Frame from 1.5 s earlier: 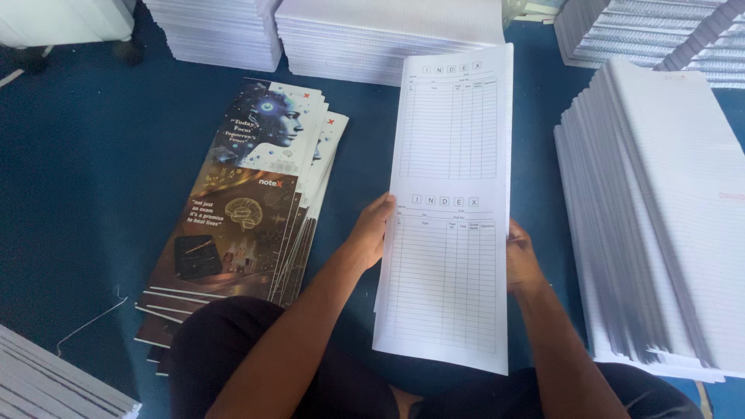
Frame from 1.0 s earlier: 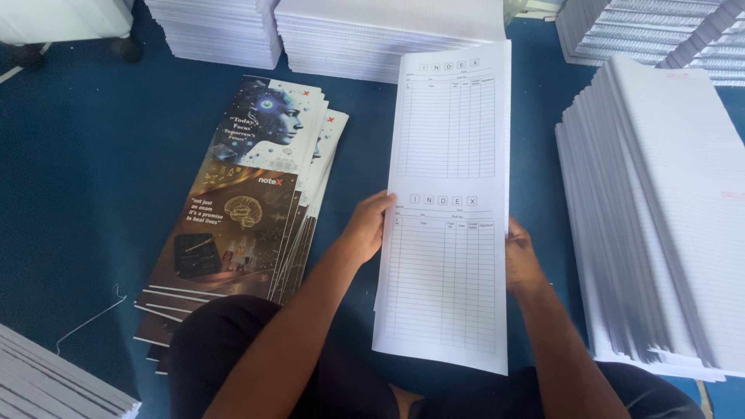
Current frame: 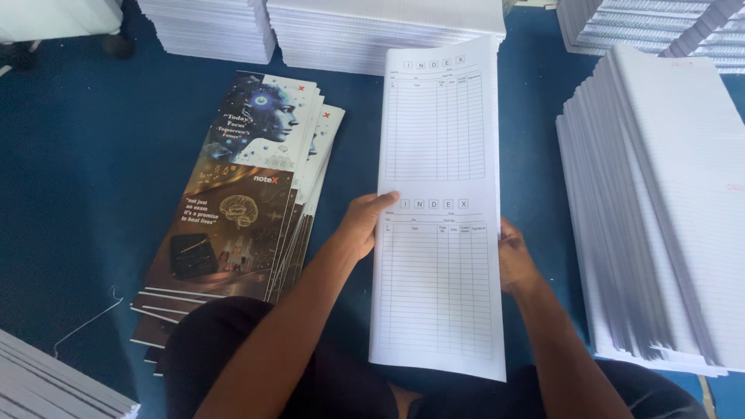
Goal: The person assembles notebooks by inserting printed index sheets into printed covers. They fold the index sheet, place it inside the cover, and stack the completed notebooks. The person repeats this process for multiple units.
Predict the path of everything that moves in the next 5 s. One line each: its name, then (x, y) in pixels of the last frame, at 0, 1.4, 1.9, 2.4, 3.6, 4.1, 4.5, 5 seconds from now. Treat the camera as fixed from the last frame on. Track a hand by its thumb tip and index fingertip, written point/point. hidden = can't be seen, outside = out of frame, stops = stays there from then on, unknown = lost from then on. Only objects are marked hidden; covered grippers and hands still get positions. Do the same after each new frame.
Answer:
folded bundle of white index pages: (440, 205) (437, 200) (453, 208) (448, 209) (436, 224) stops
left hand: (396, 193)/(401, 200) (407, 187)/(411, 185) (417, 194)/(422, 191) (416, 196)/(417, 194) (399, 254)/(396, 258) stops
right hand: (467, 230)/(463, 220) (469, 214)/(452, 207) (533, 196)/(491, 192) (475, 206)/(477, 191) (459, 219)/(465, 214) (453, 229)/(460, 224) (455, 232)/(462, 234) (455, 230)/(455, 227)

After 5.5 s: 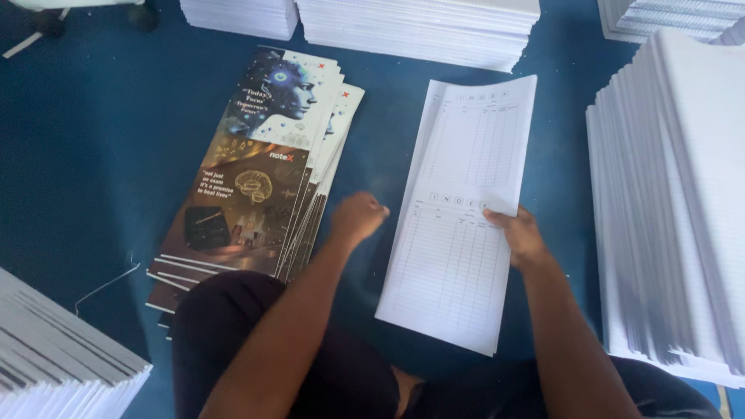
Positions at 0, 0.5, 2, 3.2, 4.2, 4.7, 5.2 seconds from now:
folded bundle of white index pages: (462, 205) (470, 210) (489, 204) (557, 175) (523, 182) (501, 201) (500, 206)
printed noteX notebook cover: (249, 149) (251, 151) (408, 160) (420, 176) (424, 169) (443, 174) (450, 185)
left hand: (386, 211)/(377, 213) (322, 201)/(279, 176) (424, 201)/(421, 185) (444, 214)/(442, 210) (450, 205)/(448, 199) (462, 220)/(462, 215) (468, 227)/(465, 227)
right hand: (486, 212)/(491, 205) (492, 216)/(495, 207) (515, 209)/(520, 198) (585, 178)/(592, 158) (543, 186)/(550, 172) (507, 199)/(513, 185) (502, 209)/(503, 195)

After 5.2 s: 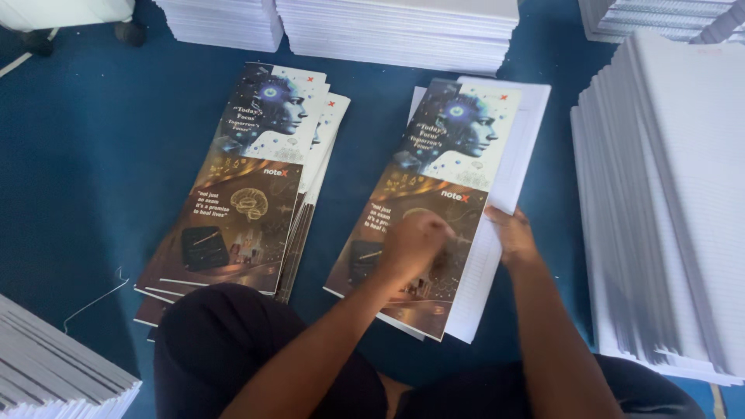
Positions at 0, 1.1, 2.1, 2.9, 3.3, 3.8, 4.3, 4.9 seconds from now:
printed noteX notebook cover: (431, 190) (445, 178) (443, 178) (435, 198) stops
left hand: (452, 229)/(449, 229) (383, 192)/(384, 172) (388, 198)/(391, 176) (394, 214)/(390, 194) (395, 213)/(386, 194) (401, 217)/(394, 199) (401, 218)/(398, 207) (401, 217)/(406, 206)
right hand: (487, 209)/(488, 196) (487, 207)/(485, 187) (483, 199)/(479, 188) (473, 218)/(469, 214) (466, 223)/(466, 213) (476, 220)/(479, 215) (473, 215)/(468, 206) (467, 203)/(466, 212)

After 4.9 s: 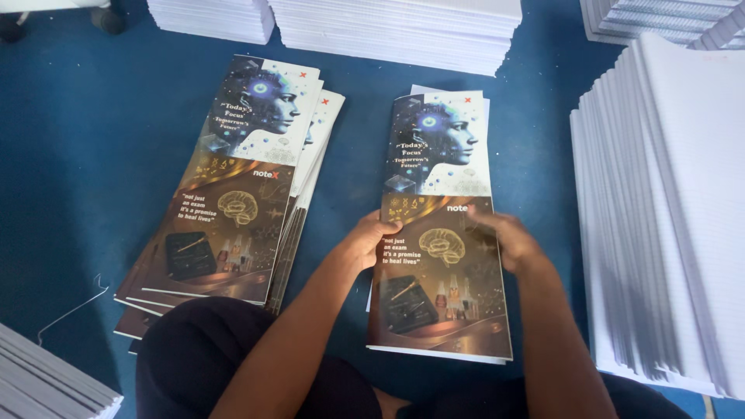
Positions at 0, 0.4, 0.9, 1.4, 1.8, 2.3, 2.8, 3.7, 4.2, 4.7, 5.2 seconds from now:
printed noteX notebook cover: (436, 205) (436, 205) (437, 205) (435, 208) (434, 207) (422, 188) (336, 175) hidden hidden hidden hidden
left hand: (400, 224)/(405, 212) (404, 222)/(405, 211) (408, 238)/(405, 215) (409, 244)/(405, 225) (405, 229)/(407, 219) (389, 213)/(386, 201) (307, 192)/(307, 180) outside unknown
right hand: (469, 210)/(467, 219) (461, 228)/(463, 225) (461, 229)/(465, 217) (452, 248)/(456, 240) (453, 239)/(459, 232) (452, 224)/(455, 212) (395, 204)/(395, 185) outside outside unknown

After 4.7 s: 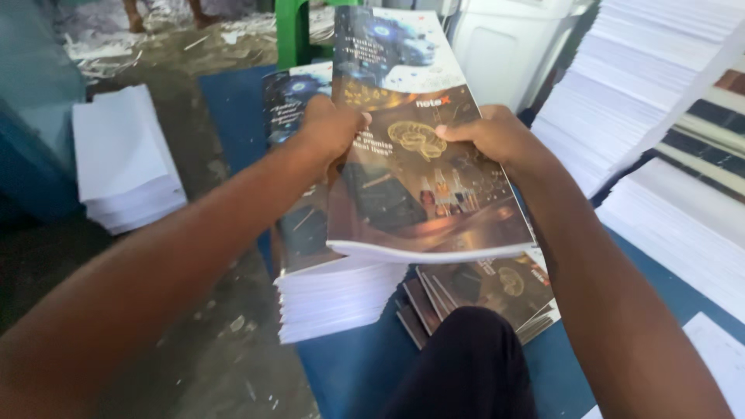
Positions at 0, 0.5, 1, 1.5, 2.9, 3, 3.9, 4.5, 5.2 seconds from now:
printed noteX notebook cover: (404, 106) (341, 106) (332, 123) (332, 135) (332, 140) (333, 138) (349, 122) stops
left hand: (366, 115)/(360, 123) (310, 123)/(308, 129) (306, 142)/(298, 153) (304, 152)/(290, 152) (302, 164)/(293, 157) (304, 158)/(280, 146) (563, 146)/(556, 145) (683, 250)/(676, 247) (669, 380)/(667, 373)
right hand: (440, 130)/(439, 128) (375, 129)/(380, 128) (367, 149)/(373, 143) (364, 160)/(371, 150) (362, 161)/(364, 166) (373, 152)/(379, 155) (573, 161)/(580, 167) outside outside

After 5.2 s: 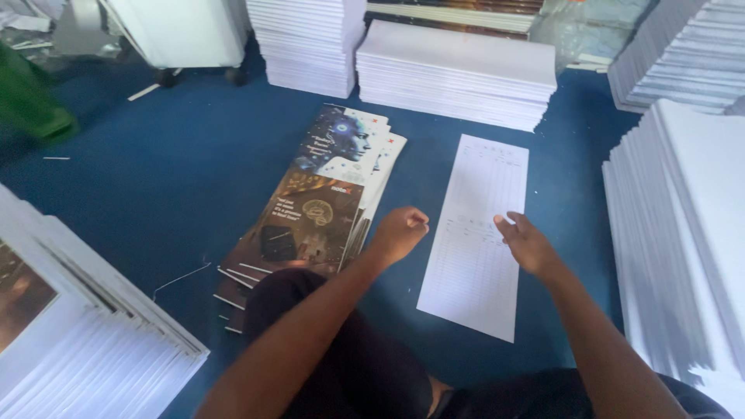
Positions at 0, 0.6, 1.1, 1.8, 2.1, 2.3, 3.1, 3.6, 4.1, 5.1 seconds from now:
left hand: (426, 227)/(425, 221) (444, 277)/(440, 257) (441, 300)/(447, 269) (456, 295)/(455, 266) (446, 269)/(428, 253) (451, 271)/(431, 261) (440, 258)/(447, 253) (437, 257)/(441, 253) (450, 261)/(439, 242) (492, 267)/(481, 250)
right hand: (496, 219)/(513, 215) (511, 265)/(530, 263) (505, 265)/(511, 274) (504, 274)/(522, 277) (502, 281)/(529, 273) (503, 281)/(532, 273) (510, 258)/(507, 277) (510, 267)/(508, 276) (535, 240)/(527, 245) (495, 247)/(497, 254)

